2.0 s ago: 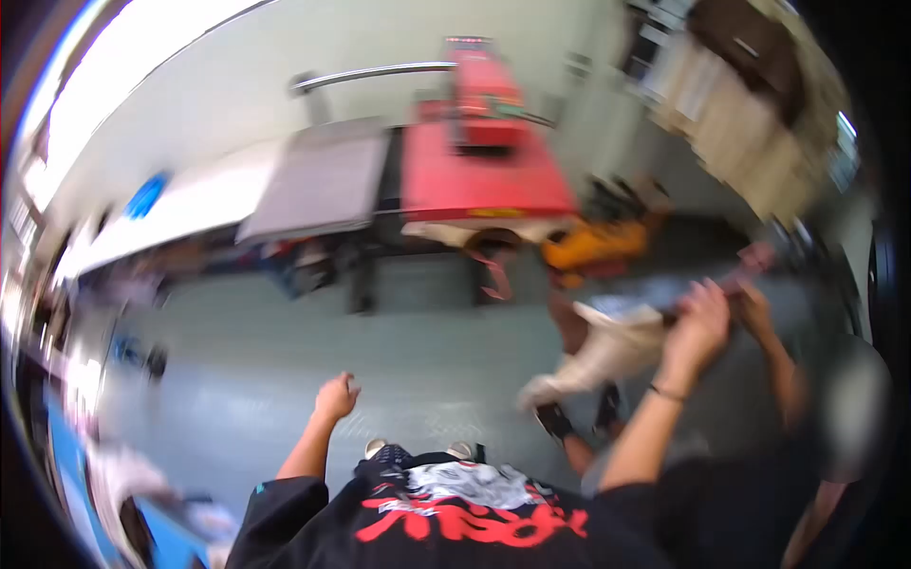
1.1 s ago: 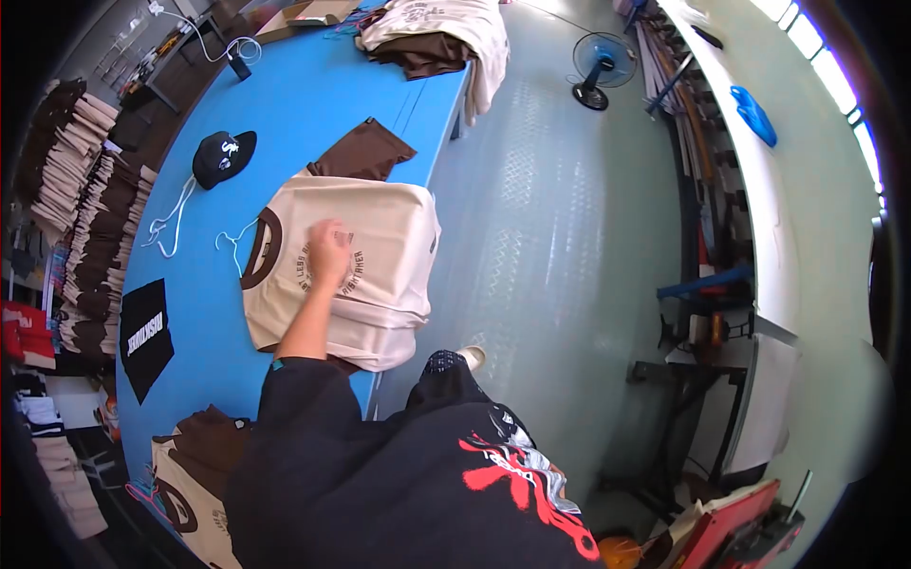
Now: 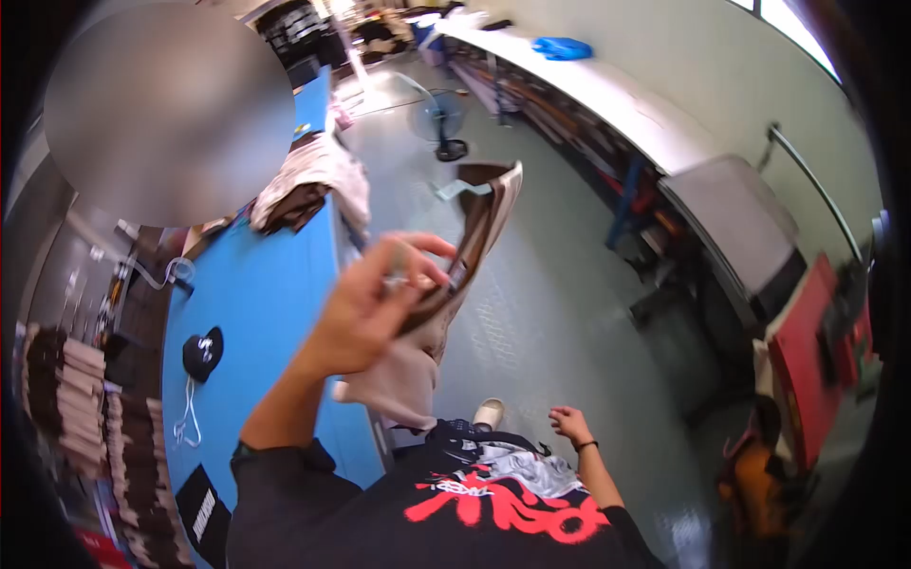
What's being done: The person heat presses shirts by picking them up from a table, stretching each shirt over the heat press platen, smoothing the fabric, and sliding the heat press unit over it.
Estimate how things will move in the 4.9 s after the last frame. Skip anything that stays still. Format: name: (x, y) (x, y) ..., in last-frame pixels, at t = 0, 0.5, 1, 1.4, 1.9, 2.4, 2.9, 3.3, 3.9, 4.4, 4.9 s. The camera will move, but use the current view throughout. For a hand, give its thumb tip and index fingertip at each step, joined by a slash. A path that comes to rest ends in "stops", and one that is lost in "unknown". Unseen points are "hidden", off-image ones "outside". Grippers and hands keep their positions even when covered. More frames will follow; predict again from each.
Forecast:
beige and brown T-shirt on a mint hanger: (427, 320) (578, 273) (511, 334) (555, 287) (554, 282) (559, 292) (579, 378) (565, 460) (592, 419) (630, 374) (625, 319)
left hand: (420, 282)/(418, 283) (183, 144)/(197, 114) (387, 193)/(388, 185) (393, 138)/(403, 125) (387, 133)/(393, 114) (397, 127)/(407, 107) (563, 277)/(567, 240) (548, 412)/(561, 416) (628, 370)/(642, 372) (565, 260)/(572, 259) (587, 228)/(598, 220)
right hand: (550, 411)/(549, 409) (697, 356)/(691, 337) (637, 441)/(630, 441) (682, 464)/(677, 451) (680, 478)/(678, 462) (687, 479)/(684, 463) (632, 389)/(633, 366) (591, 436)/(582, 423) (651, 492)/(654, 482) (711, 474)/(707, 462) (708, 373)/(712, 367)

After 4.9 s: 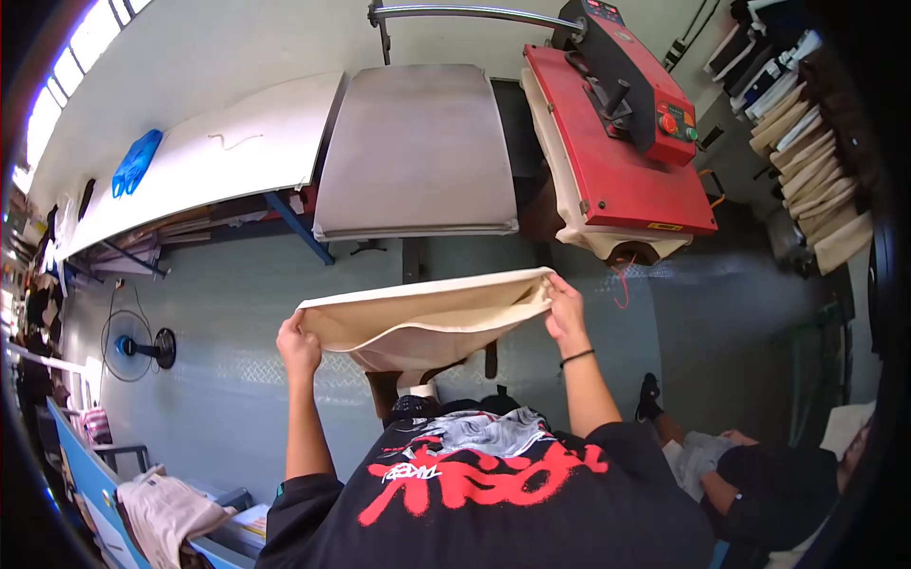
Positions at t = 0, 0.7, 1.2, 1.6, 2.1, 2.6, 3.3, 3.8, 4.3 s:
beige and brown T-shirt on a mint hanger: (424, 324) (422, 230) (424, 228) (426, 216) (423, 207) (434, 211) (419, 183) (423, 175) (430, 167)
left hand: (305, 332)/(303, 308) (316, 166)/(313, 170) (332, 154)/(329, 161) (336, 117)/(333, 122) (349, 80)/(344, 85) (347, 82)/(345, 88) (316, 195)/(318, 211) (307, 203)/(306, 224) (409, 239)/(416, 207)
right hand: (546, 282)/(542, 272) (520, 146)/(522, 150) (496, 141)/(500, 146) (496, 111)/(502, 116) (484, 69)/(487, 76) (492, 75)/(494, 78) (480, 192)/(494, 164) (483, 197)/(499, 170) (434, 231)/(426, 209)

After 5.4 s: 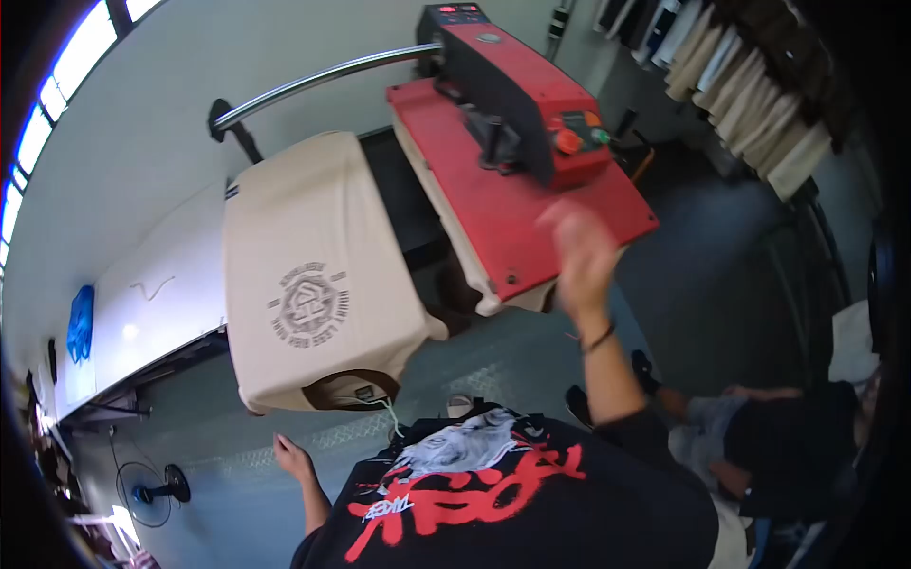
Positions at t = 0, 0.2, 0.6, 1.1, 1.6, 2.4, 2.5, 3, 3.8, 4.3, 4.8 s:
beige and brown T-shirt on a mint hanger: (313, 270) (313, 270) (313, 270) (313, 270) (314, 294) (348, 367) stops
beige and brown T-shirt on a pink hanger: (477, 277) (477, 277) (477, 277) (477, 277) (477, 277) (477, 277) (477, 277) (585, 191) (619, 198) (659, 184) (716, 459)
red sliding heat press unit: (520, 156) (520, 156) (521, 140) (468, 176) (454, 177) (415, 216) (424, 205) (383, 191) (318, 204) (295, 196) (299, 251)
left hand: (286, 436)/(283, 435) (354, 476)/(357, 484) (367, 489)/(375, 495) (388, 432)/(383, 413) (389, 465)/(400, 472) (436, 213)/(431, 186) (548, 159)/(542, 144) (483, 140)/(470, 147) (392, 159)/(379, 166) (355, 141)/(345, 150) (591, 353)/(592, 326)
right hand: (569, 227)/(555, 222) (661, 116)/(655, 114) (640, 95)/(620, 103) (590, 216)/(579, 207) (435, 444)/(434, 438) (541, 370)/(541, 363) (566, 332)/(566, 323) (574, 337)/(573, 326) (593, 333)/(597, 339) (624, 338)/(633, 345) (642, 473)/(652, 474)

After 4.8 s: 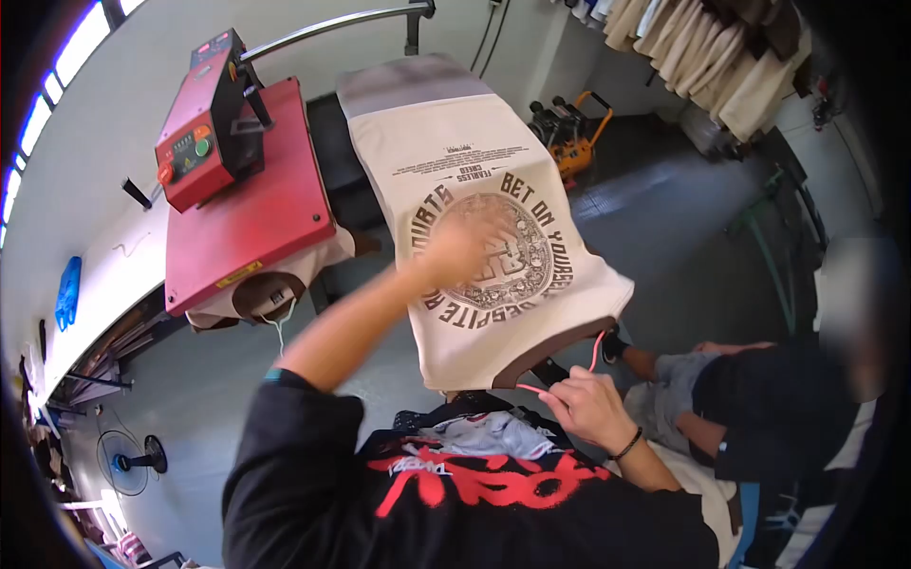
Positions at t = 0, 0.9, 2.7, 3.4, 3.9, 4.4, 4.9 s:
beige and brown T-shirt on a pink hanger: (484, 249) (513, 405) outside (483, 476) (664, 284) (712, 261) (642, 258)
left hand: (479, 260)/(484, 236) (289, 349)/(332, 334) (368, 357)/(397, 337) (257, 308)/(203, 257) (607, 110)/(566, 116) (715, 164)/(697, 151) (398, 393)/(385, 390)
right hand: (547, 398)/(564, 402) (693, 295)/(574, 239) (584, 385)/(507, 383) (665, 292)/(652, 255) (771, 222)/(768, 192) (775, 156)/(754, 132) (752, 148)/(743, 136)

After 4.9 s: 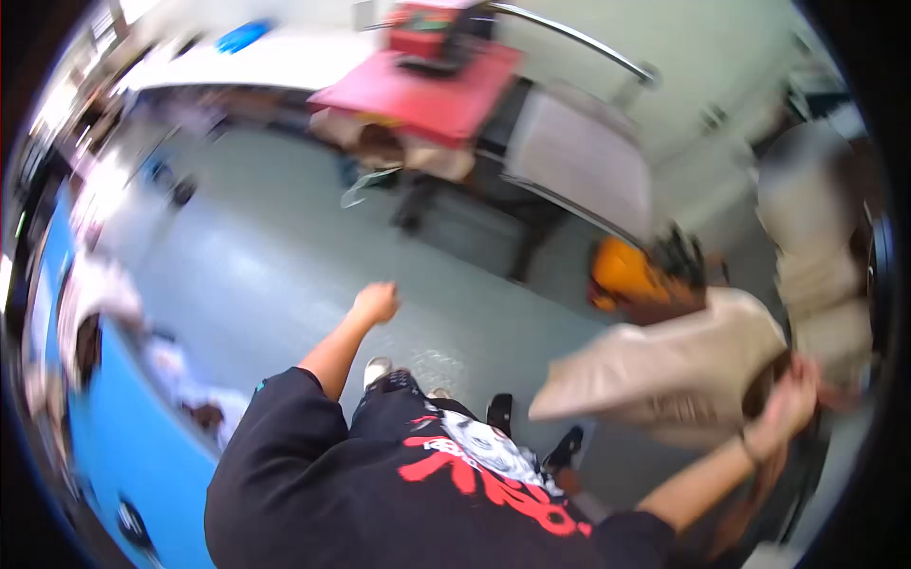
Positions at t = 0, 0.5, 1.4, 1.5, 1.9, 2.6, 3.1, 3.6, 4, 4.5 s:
left hand: (400, 305)/(393, 296) (307, 449)/(302, 448) (287, 365)/(287, 367) (286, 342)/(287, 345) (282, 275)/(283, 278) (229, 376)/(229, 376) outside outside unknown
right hand: (813, 369)/(813, 354) (572, 211)/(572, 187) (449, 385)/(460, 377) (467, 392)/(477, 385) (504, 524)/(509, 523) (454, 320)/(457, 317) (328, 309)/(328, 312) (385, 338)/(385, 338) (373, 324)/(372, 325) (246, 312)/(240, 311)

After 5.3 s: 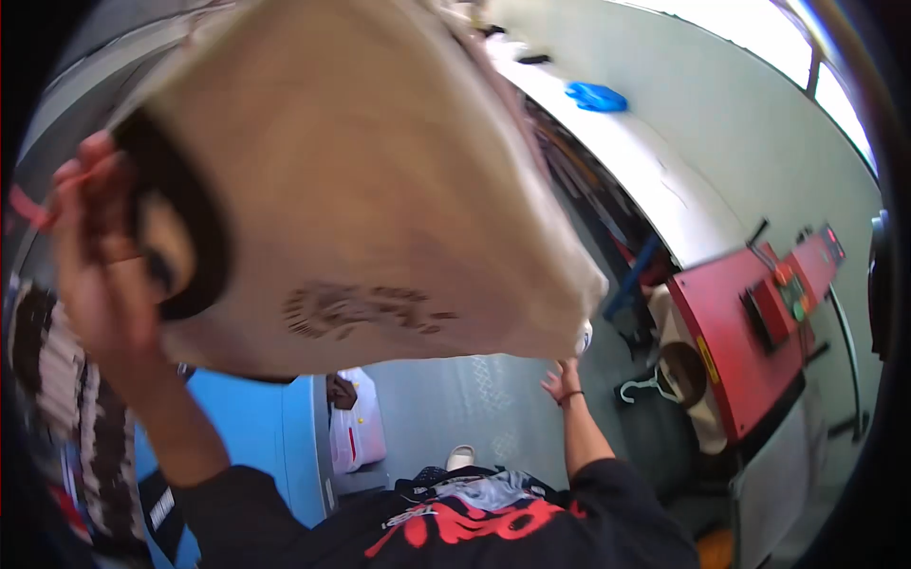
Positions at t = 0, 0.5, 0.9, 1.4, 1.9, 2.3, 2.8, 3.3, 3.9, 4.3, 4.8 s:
beige and brown T-shirt on a pink hanger: (363, 213) (468, 325) (554, 435) (641, 498) (674, 498) (695, 540) (707, 543) (731, 510) (752, 494) (754, 481) (748, 479)
left hand: (64, 211)/(78, 167) (237, 205)/(245, 197) (558, 348)/(580, 312) (692, 482)/(694, 478) (734, 425)/(737, 430) (731, 447)/(736, 449) (711, 472)/(728, 465) (776, 416)/(771, 411) (799, 405)/(796, 401) (819, 367)/(816, 364) (818, 356)/(813, 351)
right hand: (555, 353)/(563, 347) (649, 379)/(634, 356) (612, 386)/(586, 376) (650, 524)/(653, 514) outside outside outside (786, 541)/(784, 541) (804, 509)/(804, 511) (832, 468)/(830, 472) (835, 454)/(831, 459)

